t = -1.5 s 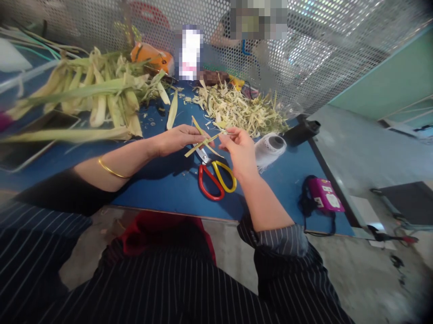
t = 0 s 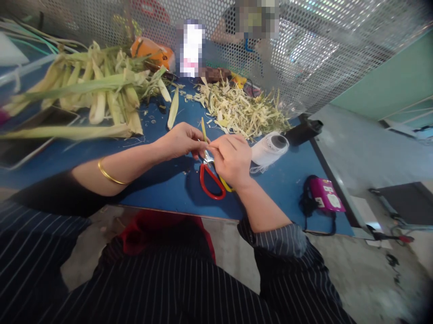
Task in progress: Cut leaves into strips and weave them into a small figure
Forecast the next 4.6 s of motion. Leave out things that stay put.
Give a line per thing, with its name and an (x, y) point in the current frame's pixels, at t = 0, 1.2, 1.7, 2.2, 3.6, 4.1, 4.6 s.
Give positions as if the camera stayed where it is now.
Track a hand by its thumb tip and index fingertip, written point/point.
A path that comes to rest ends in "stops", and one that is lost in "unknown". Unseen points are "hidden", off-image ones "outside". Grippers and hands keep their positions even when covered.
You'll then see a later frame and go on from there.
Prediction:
small cross-shaped woven leaf figure: (206, 142) (207, 134) (205, 135) (200, 141) (201, 134) (192, 132) (192, 132)
pale tapered husk leaf: (173, 109) (173, 109) (173, 109) (173, 109) (173, 105) (186, 96) (204, 68)
left hand: (212, 147)/(210, 150) (210, 131)/(213, 137) (211, 134)/(210, 137) (214, 146)/(214, 150) (178, 121)/(167, 116) (176, 113)/(175, 119) (195, 108)/(186, 110)
right hand: (211, 145)/(211, 151) (220, 132)/(212, 138) (210, 144)/(210, 151) (216, 140)/(216, 143) (209, 146)/(213, 151) (219, 134)/(228, 154) (209, 110)/(212, 110)

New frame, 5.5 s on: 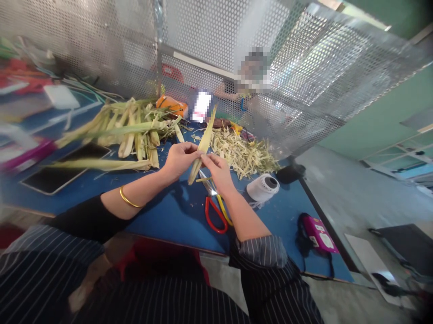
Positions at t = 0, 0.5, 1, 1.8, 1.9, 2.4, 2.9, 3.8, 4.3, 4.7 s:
pale tapered husk leaf: (204, 144) (209, 155) (204, 153) (207, 144) (205, 145) (207, 143) (203, 148) (200, 146) (199, 144) (205, 143)
left hand: (203, 152)/(202, 154) (203, 159)/(201, 161) (196, 154)/(196, 157) (204, 148)/(200, 152) (202, 147)/(201, 152) (203, 148)/(203, 152) (198, 144)/(198, 149) (203, 156)/(201, 152) stops
right hand: (204, 156)/(201, 162) (216, 151)/(220, 148) (244, 147)/(238, 153) (201, 162)/(203, 167) (203, 161)/(204, 166) (202, 161)/(206, 165) (210, 157)/(210, 162) (209, 156)/(208, 162) (201, 158)/(204, 164) (205, 159)/(206, 165)

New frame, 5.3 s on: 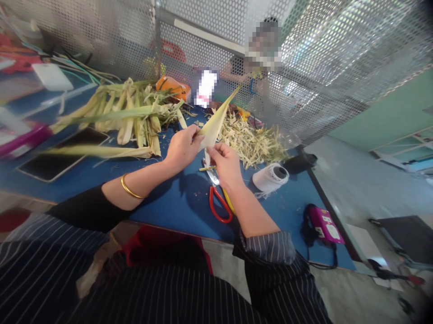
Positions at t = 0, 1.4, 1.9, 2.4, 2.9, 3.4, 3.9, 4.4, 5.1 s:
pale tapered husk leaf: (215, 124) (226, 139) (205, 139) (199, 142) (191, 139) (183, 135) (178, 134) (176, 133) (185, 135)
scissors with red and yellow handles: (219, 194) (219, 194) (219, 194) (219, 192) (228, 200) (231, 208) (214, 190) (227, 188) (241, 195)
left hand: (200, 138)/(200, 141) (225, 159)/(221, 163) (222, 162)/(216, 165) (217, 158)/(212, 162) (209, 144)/(205, 148) (200, 135)/(197, 141) (201, 135)/(198, 140) (200, 134)/(197, 140) (209, 143)/(204, 149)
right hand: (208, 148)/(210, 153) (221, 164)/(222, 173) (216, 169)/(218, 178) (226, 204)/(227, 194) (234, 213)/(231, 190) (224, 213)/(225, 195) (205, 181)/(209, 177) (218, 181)/(226, 176) (245, 187)/(246, 187)

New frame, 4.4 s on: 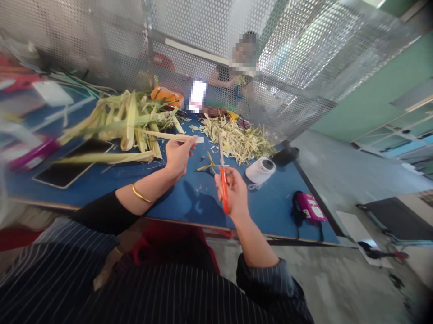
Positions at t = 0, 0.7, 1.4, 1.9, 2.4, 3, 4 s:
pale tapered husk leaf: (176, 137) (184, 138) (179, 135) (186, 137) (199, 145) (212, 138) (209, 141)
scissors with red and yellow handles: (223, 178) (236, 186) (239, 191) stops
left hand: (197, 136)/(194, 141) (205, 144)/(201, 149) (199, 137)/(194, 145) (205, 144)/(201, 150) (214, 163)/(209, 166) (215, 160)/(211, 162) (216, 162)/(213, 163)
right hand: (216, 175)/(222, 171) (239, 179)/(240, 180) (203, 162)/(202, 160) (237, 136)/(236, 126) (217, 169)/(209, 168) (214, 167)/(212, 167) (214, 166)/(218, 165)

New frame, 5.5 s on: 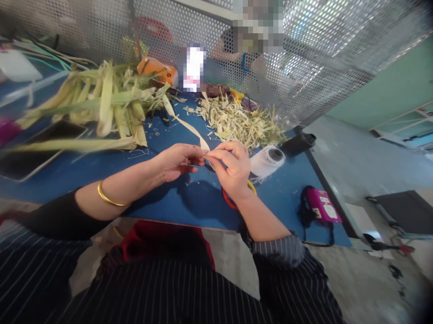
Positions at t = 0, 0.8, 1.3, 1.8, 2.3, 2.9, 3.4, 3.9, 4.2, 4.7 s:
pale tapered husk leaf: (192, 130) (194, 129) (187, 127) (203, 131) (205, 129) (212, 121) (219, 119) (209, 125) stops
right hand: (211, 157)/(207, 156) (212, 156)/(213, 155) (213, 154)/(217, 147) (211, 157)/(210, 153) (213, 155)/(212, 156) stops

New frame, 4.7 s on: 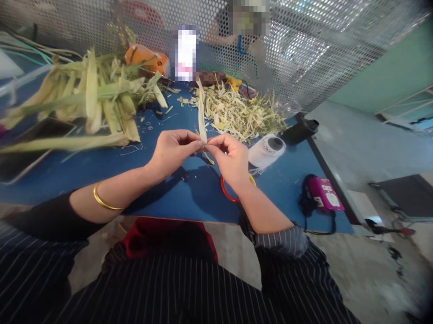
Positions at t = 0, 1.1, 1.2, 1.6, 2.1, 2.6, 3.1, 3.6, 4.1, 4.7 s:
pale tapered husk leaf: (202, 114) (210, 107) (210, 106) (207, 115) (202, 105) (207, 107) (215, 110) (203, 116) (201, 112) (211, 112)

